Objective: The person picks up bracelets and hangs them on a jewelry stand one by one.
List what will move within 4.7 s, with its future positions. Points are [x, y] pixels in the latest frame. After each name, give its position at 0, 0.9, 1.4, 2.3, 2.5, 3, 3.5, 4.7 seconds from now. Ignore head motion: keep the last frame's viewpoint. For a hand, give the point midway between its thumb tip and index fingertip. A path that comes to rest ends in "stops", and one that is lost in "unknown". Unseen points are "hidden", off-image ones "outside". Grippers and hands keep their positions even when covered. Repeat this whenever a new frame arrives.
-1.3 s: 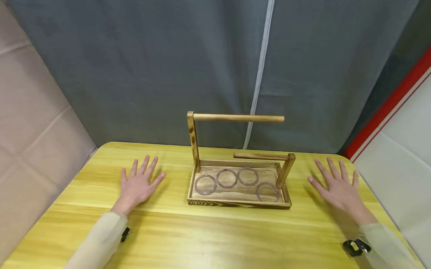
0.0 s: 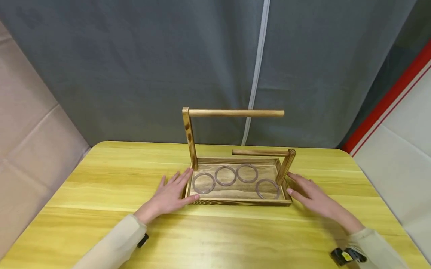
right hand: [289, 183] [287, 188] [291, 189] [268, 200] [260, 199] [245, 195] [219, 190] [202, 184]

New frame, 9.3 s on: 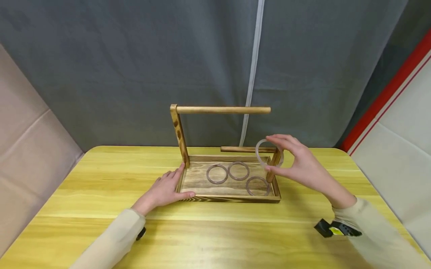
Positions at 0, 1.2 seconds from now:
pale purple bangle: [269, 153] [273, 116]
right hand: [267, 154] [272, 115]

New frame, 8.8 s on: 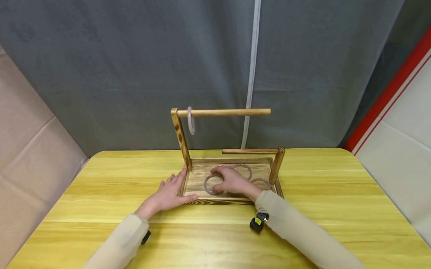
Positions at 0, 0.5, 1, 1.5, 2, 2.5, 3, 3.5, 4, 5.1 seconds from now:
pale purple bangle: [214, 185] [214, 185] [212, 187] [211, 187] [211, 187] [210, 185] [213, 185] [219, 185] [228, 182] [251, 162]
right hand: [210, 181] [211, 183] [208, 185] [206, 187] [206, 187] [206, 185] [207, 185] [212, 185] [222, 181] [246, 161]

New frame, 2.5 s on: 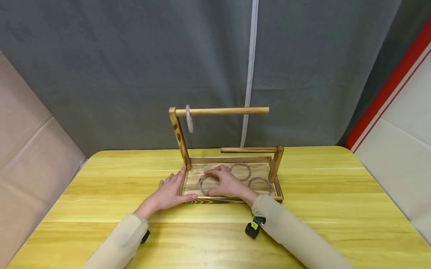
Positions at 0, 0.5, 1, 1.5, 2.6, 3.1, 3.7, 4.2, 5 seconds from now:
pale purple bangle: [209, 185] [212, 185] [218, 184] [227, 181] [250, 161] [262, 143] [273, 124] [274, 120] [271, 118]
right hand: [205, 185] [206, 184] [211, 184] [221, 180] [245, 160] [259, 143] [269, 122] [270, 117] [269, 116]

